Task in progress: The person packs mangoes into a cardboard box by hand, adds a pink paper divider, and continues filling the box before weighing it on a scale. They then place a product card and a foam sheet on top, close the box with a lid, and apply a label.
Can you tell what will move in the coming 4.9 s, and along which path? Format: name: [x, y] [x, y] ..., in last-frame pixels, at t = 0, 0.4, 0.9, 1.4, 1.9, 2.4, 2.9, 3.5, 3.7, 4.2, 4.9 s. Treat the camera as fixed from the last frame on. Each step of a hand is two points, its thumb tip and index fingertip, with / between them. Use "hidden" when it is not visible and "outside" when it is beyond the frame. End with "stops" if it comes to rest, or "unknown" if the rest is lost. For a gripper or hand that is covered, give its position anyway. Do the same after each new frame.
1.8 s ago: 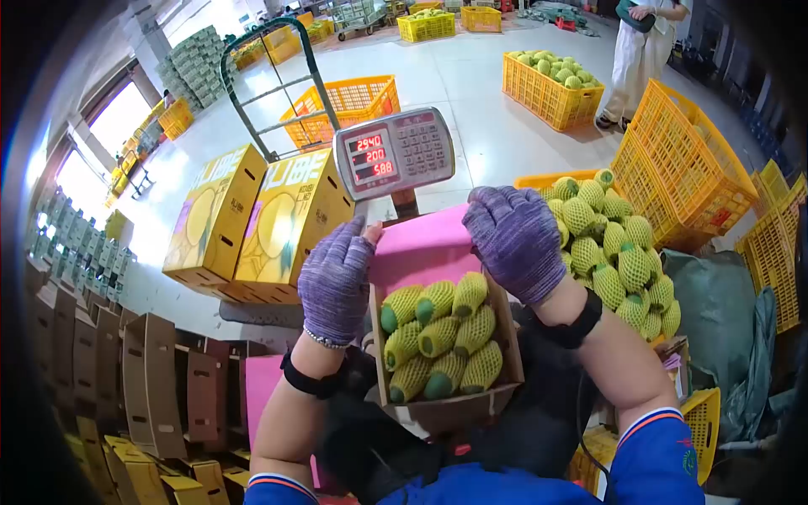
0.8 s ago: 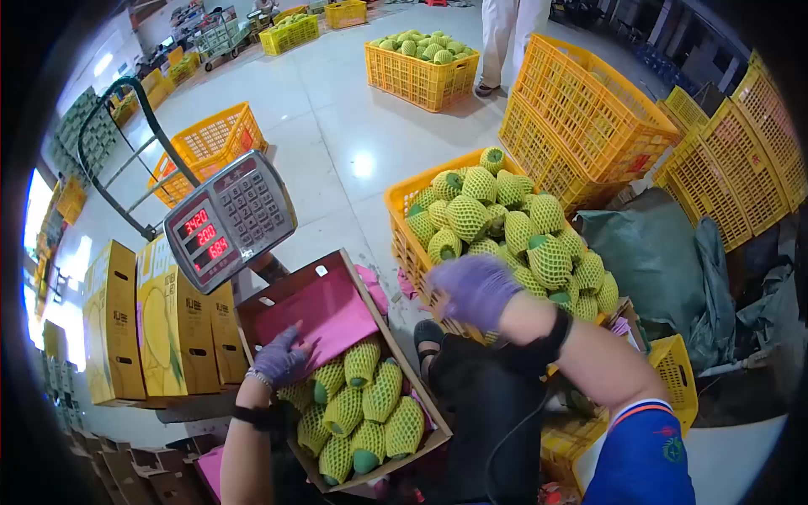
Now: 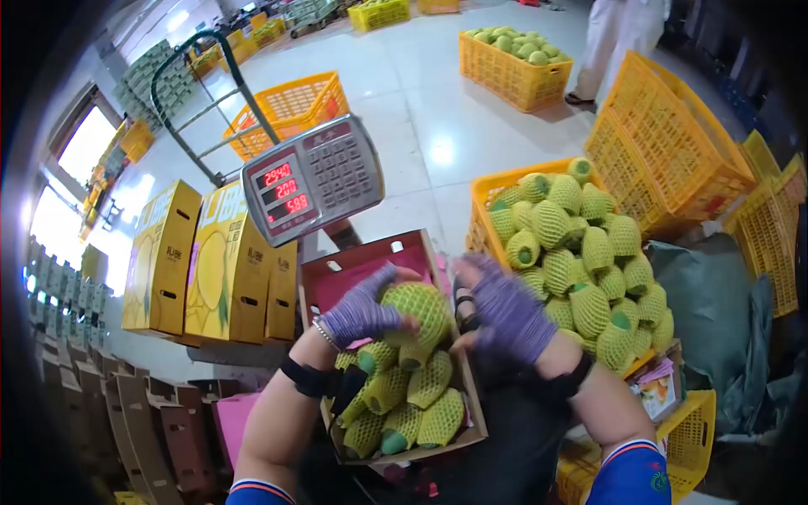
mango in foam net: [414, 318] [345, 307] [346, 307] [334, 318] stops
mango in foam net: hidden [559, 265] [559, 266] [394, 277] [378, 297] [370, 308] stops
mango in foam net: hidden hidden hidden [592, 242] [544, 270] [413, 271] [416, 293] [408, 294] stops
mango in foam net: hidden hidden hidden hidden hidden [613, 340] [620, 337] [497, 399] [422, 399] [342, 267] [330, 284]
left hand: [414, 327]/[413, 280] [353, 317]/[347, 285] [359, 322]/[345, 286] [402, 293]/[389, 261] [396, 289]/[389, 267] [422, 289]/[417, 263] [424, 311]/[421, 282] [466, 371]/[498, 365] [415, 376]/[436, 351] [339, 294]/[341, 267] [327, 290]/[326, 267]
right hand: [477, 319]/[477, 262] [549, 285]/[573, 237] [555, 287]/[572, 250] [580, 252]/[600, 227] [554, 299]/[564, 257] [626, 302]/[637, 283] [602, 353]/[619, 329] [525, 403]/[541, 377] [442, 419]/[422, 415] [365, 336]/[350, 314] [613, 340]/[618, 320]

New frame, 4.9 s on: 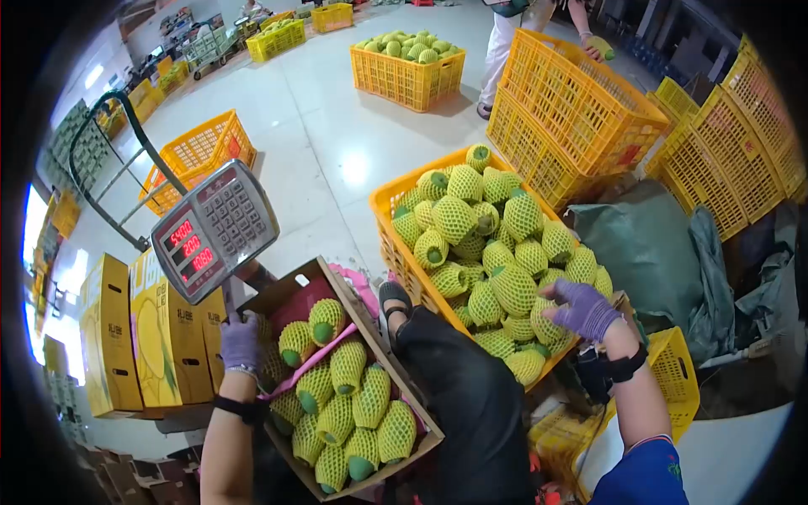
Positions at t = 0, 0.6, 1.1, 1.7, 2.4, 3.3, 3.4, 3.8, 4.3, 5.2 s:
mango in foam net: hidden [535, 258] [530, 257] [372, 401] [283, 311] stops
mango in foam net: hidden hidden hidden hidden hidden [553, 314] [553, 314] [549, 307] [388, 411] [323, 292]
left hand: [253, 335]/[247, 312] [277, 372]/[262, 335] [290, 390]/[275, 360] [358, 414]/[368, 360] [284, 327]/[275, 303] [291, 445]/[273, 416] [290, 447]/[273, 416] [274, 444]/[260, 418] [370, 423]/[369, 368] [335, 304]/[325, 274]
right hand: [541, 315]/[542, 294] [510, 303]/[519, 255] [526, 264]/[542, 243] [408, 427]/[366, 405] [556, 330]/[556, 317] [592, 324]/[596, 311] [576, 324]/[586, 306] [534, 330]/[564, 283] [429, 417]/[378, 384] [497, 338]/[499, 316]

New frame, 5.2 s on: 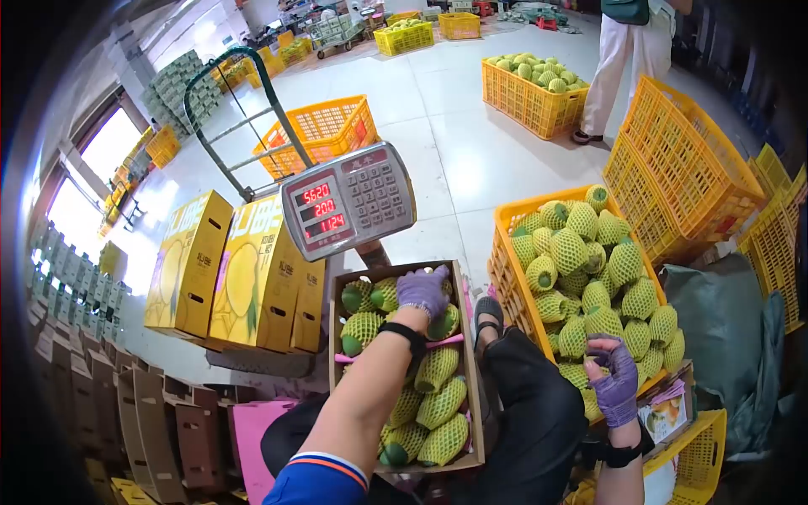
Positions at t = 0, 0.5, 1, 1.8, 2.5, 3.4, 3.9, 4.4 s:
mango in foam net: hidden hidden hidden hidden [581, 339] [572, 333] [523, 374] [437, 419]
left hand: [446, 299]/[443, 270] [318, 325]/[310, 302] [336, 395]/[338, 373] [322, 393]/[317, 367] [346, 406]/[343, 378] [379, 417]/[375, 384] [427, 442]/[421, 391] [421, 438]/[425, 397]
right hand: [588, 365]/[595, 346] [617, 370]/[622, 356] [654, 361]/[661, 351] [625, 329]/[650, 303] [606, 384]/[617, 350] [565, 340]/[559, 330] [541, 389]/[537, 339] [449, 438]/[447, 391]

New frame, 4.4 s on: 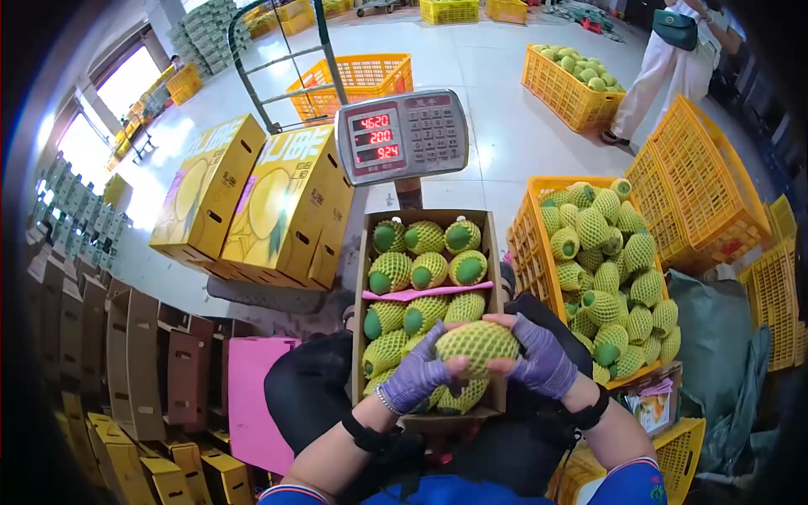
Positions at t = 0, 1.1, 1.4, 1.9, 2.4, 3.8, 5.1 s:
mango in foam net: [476, 348] [453, 196] [423, 216] [414, 228] [422, 224] [414, 244] [414, 244]
large pink paper sheet: [261, 398] [261, 398] [261, 398] [261, 398] [261, 398] [261, 398] [273, 312]
left hand: [466, 363]/[463, 328] [457, 258]/[446, 233] [444, 270]/[447, 240] [436, 272]/[438, 256] [428, 263]/[439, 254] [366, 383]/[353, 360] [266, 400]/[269, 392]
right hand: [491, 367]/[494, 317] [467, 209]/[458, 180] [437, 221]/[427, 198] [434, 233]/[416, 214] [440, 230]/[423, 210] [493, 357]/[504, 329] [526, 381]/[525, 367]

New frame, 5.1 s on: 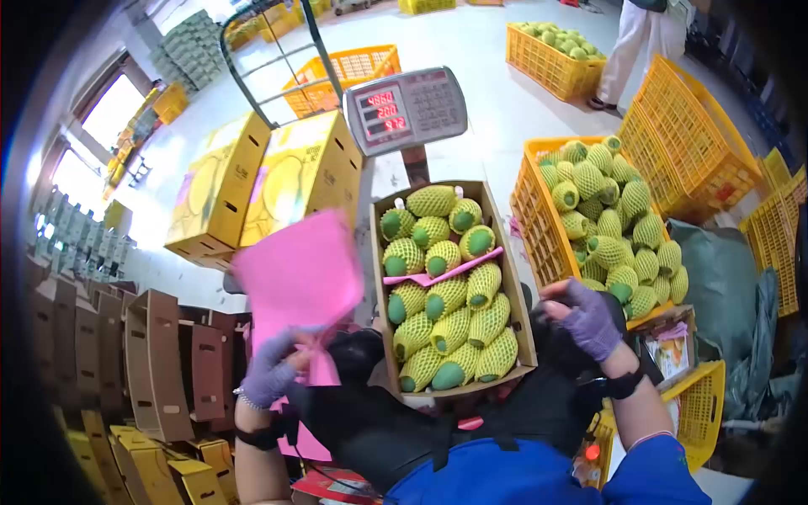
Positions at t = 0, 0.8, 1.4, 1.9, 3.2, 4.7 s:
large pink paper sheet: [300, 280] [447, 288] stops
mango product card: [669, 351] [669, 351] [669, 351] [675, 353] [663, 358] [400, 277]
left hand: [303, 354]/[306, 346] [418, 329]/[408, 294] [341, 286]/[337, 267] [339, 286]/[330, 262] [313, 291]/[308, 272] [408, 295]/[400, 272]
right hand: [551, 303]/[547, 292] [519, 310]/[524, 288] [692, 433]/[691, 423] [673, 348]/[677, 349] [659, 362]/[659, 361] [629, 458]/[629, 463]

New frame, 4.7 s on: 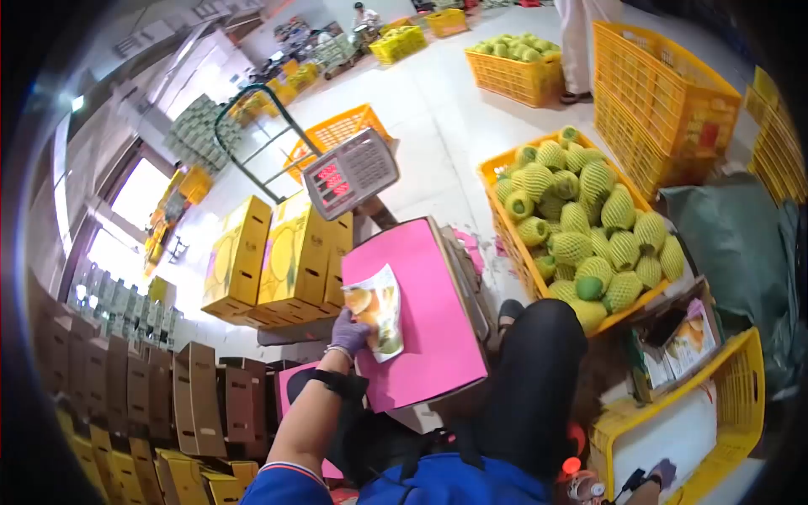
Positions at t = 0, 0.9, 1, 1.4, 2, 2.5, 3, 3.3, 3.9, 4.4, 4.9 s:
mango product card: [375, 312] [398, 307] hidden hidden hidden hidden hidden hidden hidden hidden hidden
white foam sheet: [667, 442] [524, 339] [402, 304] [407, 315] [413, 309] [412, 311] [412, 311] [412, 311] hidden hidden hidden
yellow mango box lid: hidden hidden hidden [188, 504] [188, 504] [188, 504] [175, 495] [114, 372] [398, 308] [405, 312] [405, 292]
left hand: [373, 325]/[366, 307] [406, 350]/[421, 335] [404, 352]/[417, 337] [392, 379]/[399, 365] [389, 374]/[382, 335] [184, 445]/[176, 440] outside [135, 450]/[125, 446] [329, 327]/[349, 325] [340, 332]/[358, 330] [322, 252]/[334, 255]
right hand: [663, 463]/[664, 469] [540, 381]/[567, 317] [428, 334]/[452, 307] [447, 316]/[446, 304] [439, 317]/[432, 296] [431, 388]/[416, 352] [427, 394]/[416, 357] [421, 385]/[416, 349] [440, 340]/[448, 302] [467, 333]/[464, 316] [437, 226]/[450, 228]

